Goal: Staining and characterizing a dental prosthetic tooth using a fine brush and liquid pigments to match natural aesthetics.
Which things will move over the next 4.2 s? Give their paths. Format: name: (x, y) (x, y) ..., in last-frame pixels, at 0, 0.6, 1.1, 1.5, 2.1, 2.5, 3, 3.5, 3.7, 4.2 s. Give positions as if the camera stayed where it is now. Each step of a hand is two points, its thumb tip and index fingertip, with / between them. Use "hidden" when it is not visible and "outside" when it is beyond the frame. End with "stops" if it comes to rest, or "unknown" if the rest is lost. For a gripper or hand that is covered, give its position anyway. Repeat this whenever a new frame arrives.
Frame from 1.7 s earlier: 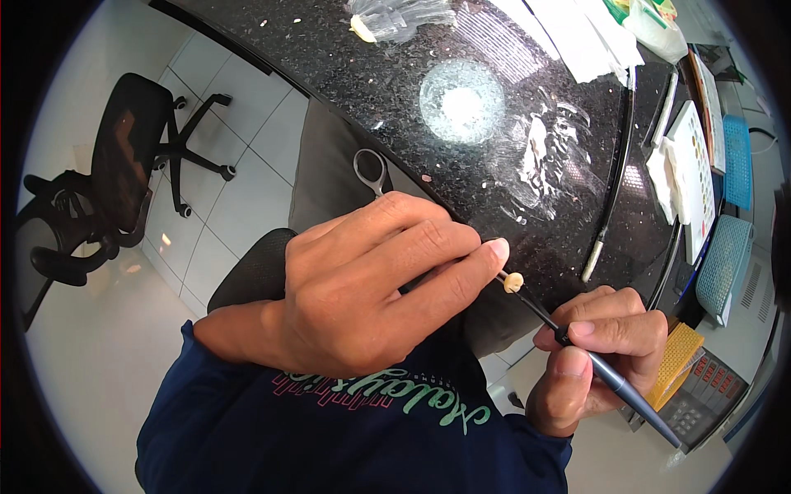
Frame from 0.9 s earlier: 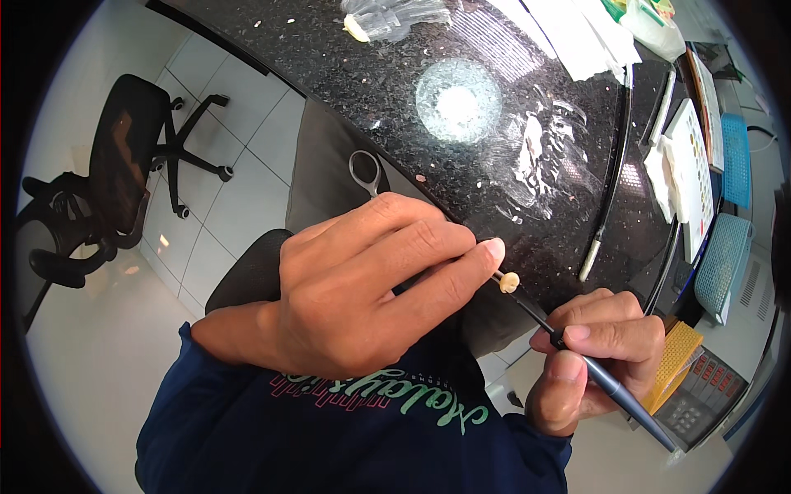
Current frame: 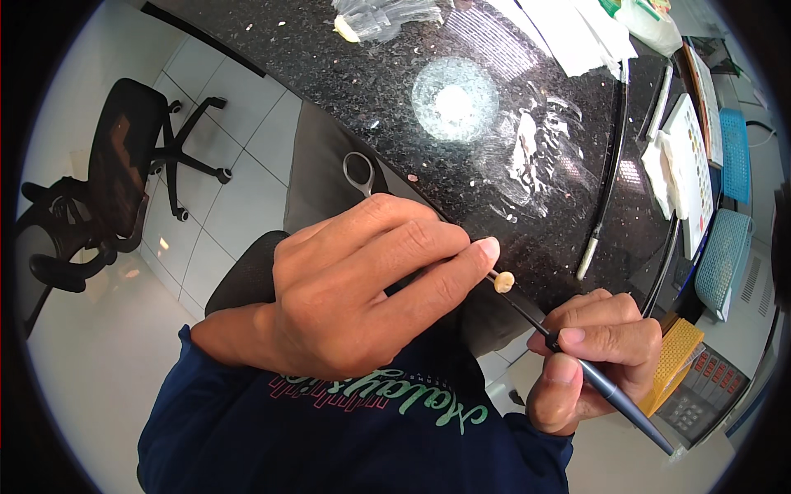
fine brush with dark blue handle: (587, 370) (597, 369) (687, 364) (679, 423) (630, 413) (646, 430) (606, 395) stops
ivory prosthetic tooth crown: (503, 283) (500, 280) (443, 264) (419, 283) (518, 286) (524, 300) (528, 316) stops
steel locking forceps: (404, 227) (404, 228) (425, 276) (439, 309) (502, 297) (458, 311) hidden hidden hidden hidden
left hand: (444, 264)/(490, 240) (453, 259)/(483, 241) (446, 279)/(462, 261) (440, 294)/(452, 281) (500, 305)/(518, 294) (505, 309)/(528, 299) (513, 315)/(529, 309) stops
right hand: (543, 342)/(573, 332) (564, 355)/(599, 334) (693, 335)/(702, 312) (681, 397)/(685, 391) (633, 384)/(637, 378) (650, 418)/(658, 400) (573, 388)/(606, 377) (564, 376)/(597, 369) (568, 379)/(601, 373) (561, 379)/(598, 369)

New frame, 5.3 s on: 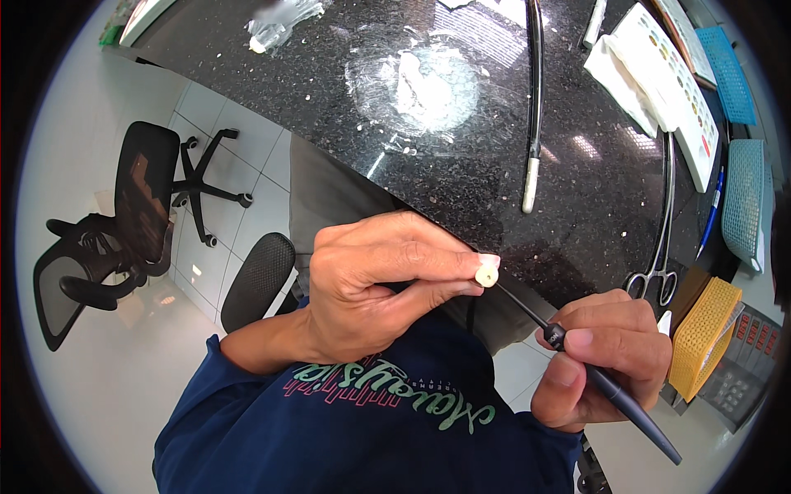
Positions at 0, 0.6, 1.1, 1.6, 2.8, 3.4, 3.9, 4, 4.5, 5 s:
fine brush with dark blue handle: (588, 368) (587, 367) (597, 361) (590, 358) (588, 357) (674, 376) hidden hidden hidden hidden
ivory prosthetic tooth crown: hidden (483, 276) (472, 252) (471, 256) (476, 258) (463, 247) (377, 278) (357, 269) (346, 276) (350, 276)
right hand: (545, 355)/(584, 334) (542, 353)/(580, 329) (542, 348)/(588, 331) (526, 343)/(567, 317) (521, 340)/(567, 318) (662, 346)/(684, 324) unknown

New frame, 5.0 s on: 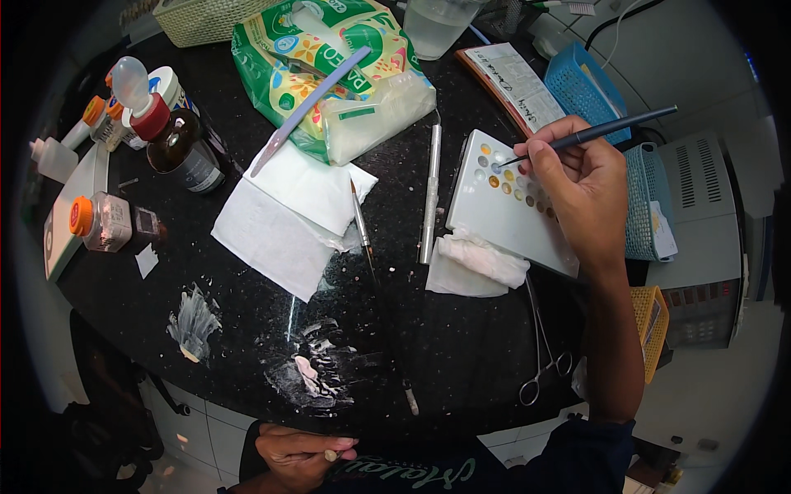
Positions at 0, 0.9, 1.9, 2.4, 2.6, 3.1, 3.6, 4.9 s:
fine brush with dark blue handle: (588, 133) (570, 119) (677, 350) (438, 480) (434, 477) (433, 476) (429, 475) (426, 475)
ivory prosthetic tooth crown: (330, 454) (330, 448) (355, 433) stops
left hand: (343, 441)/(337, 443) (342, 437)/(342, 434) (364, 436)/(362, 427) (360, 433)/(357, 426) stops
right hand: (536, 150)/(532, 147) (527, 140)/(522, 144) (659, 326)/(650, 276) (398, 474)/(420, 464) (394, 472)/(416, 460) (392, 473)/(413, 462) (409, 467)/(412, 458) (408, 465)/(406, 459)

